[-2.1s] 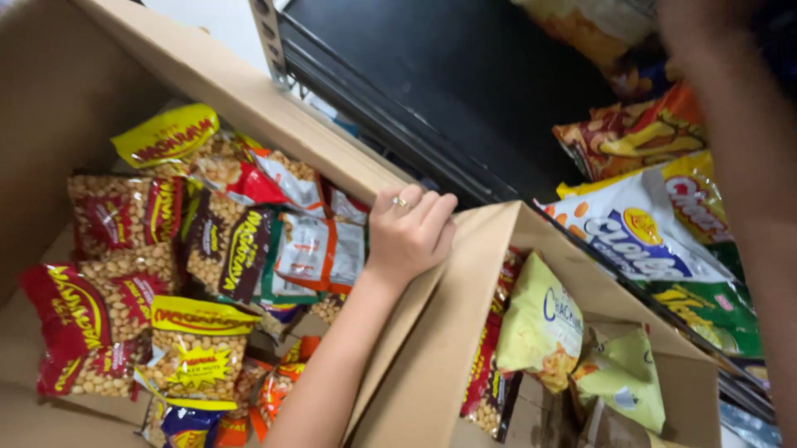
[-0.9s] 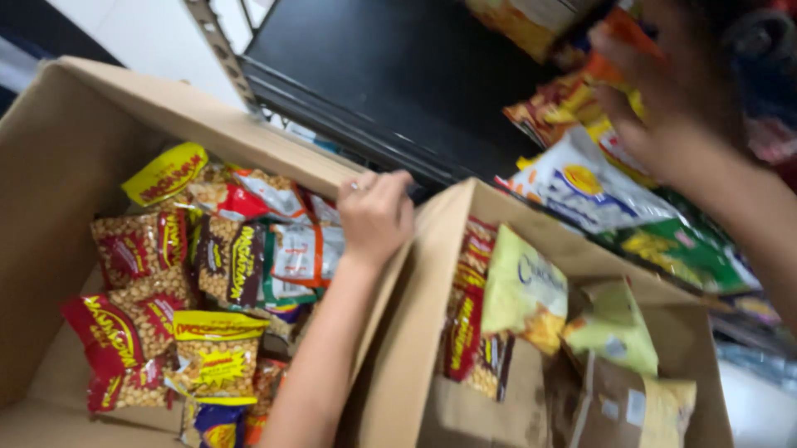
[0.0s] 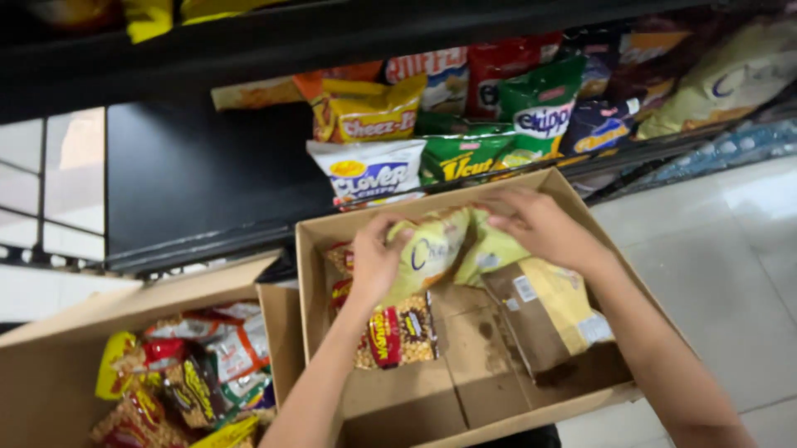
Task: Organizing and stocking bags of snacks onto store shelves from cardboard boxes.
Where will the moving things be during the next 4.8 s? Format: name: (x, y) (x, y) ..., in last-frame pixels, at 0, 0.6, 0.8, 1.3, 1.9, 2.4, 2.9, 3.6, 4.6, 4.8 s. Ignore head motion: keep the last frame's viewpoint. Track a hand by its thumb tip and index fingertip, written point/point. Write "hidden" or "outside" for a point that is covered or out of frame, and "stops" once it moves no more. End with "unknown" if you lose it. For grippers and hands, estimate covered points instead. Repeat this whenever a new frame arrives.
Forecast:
pale yellow Oishi Cracklings bag: (426, 255) (475, 219) (456, 239) (439, 226) (450, 215) (440, 215) (434, 222) (464, 250) (260, 107) (234, 90)
left hand: (405, 229)/(398, 221) (388, 229)/(397, 216) (386, 230)/(382, 218) (366, 221)/(392, 228) (380, 220)/(389, 221) (366, 228)/(383, 221) (354, 216)/(369, 205) (376, 218)/(408, 212) (174, 213)/(147, 208) (171, 214)/(156, 208)
right hand: (488, 224)/(482, 200) (534, 198)/(522, 198) (530, 216)/(505, 201) (522, 204)/(514, 216) (548, 193)/(536, 215) (525, 220)/(503, 224) (515, 221)/(497, 238) (535, 196)/(525, 220) unknown

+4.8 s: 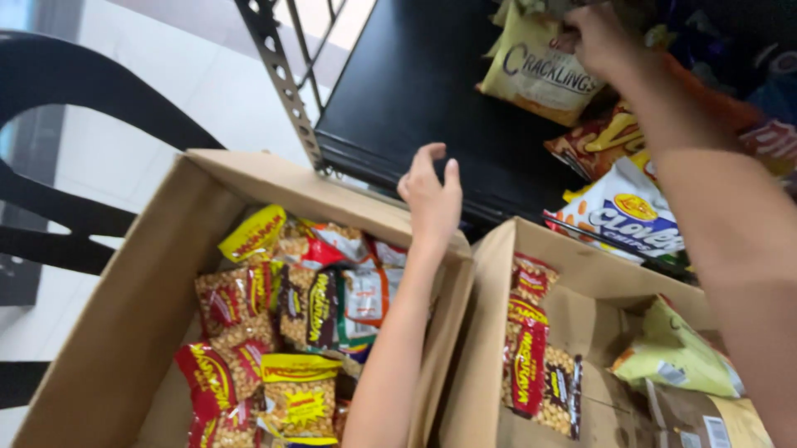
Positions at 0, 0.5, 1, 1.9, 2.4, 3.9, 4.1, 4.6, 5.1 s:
pale yellow Oishi Cracklings bag: (543, 67) (531, 71) (525, 89) (549, 77) stops
pale yellow Oishi Cracklings bag: (673, 353) (673, 353) (673, 353) (652, 362) outside outside outside outside outside
left hand: (451, 161)/(439, 145) (444, 159)/(440, 149) (443, 165)/(442, 160) (675, 335)/(669, 328) (692, 319)/(684, 323) (733, 318)/(734, 315) (703, 322)/(692, 331) (713, 322)/(687, 335) (720, 325)/(699, 333)
right hand: (552, 44)/(557, 23) (539, 104)/(500, 74) (529, 101)/(500, 90) (661, 339)/(660, 331) outside outside outside outside outside

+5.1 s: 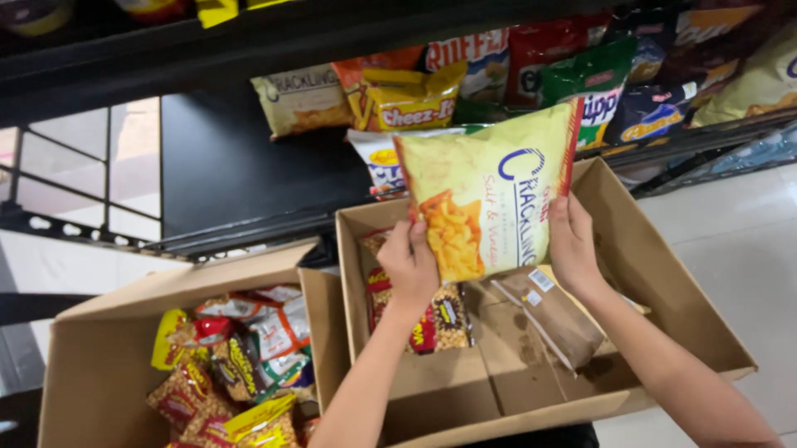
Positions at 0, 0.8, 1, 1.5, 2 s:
pale yellow Oishi Cracklings bag: (489, 195) (297, 175) (218, 149) (269, 144) (290, 137)
left hand: (416, 220)/(418, 232) (284, 303)/(270, 293) (306, 342)/(283, 322) stops
right hand: (563, 197)/(539, 183) (342, 141)/(349, 137) (249, 120)/(253, 110) (284, 197)/(235, 191) (299, 178)/(265, 184)

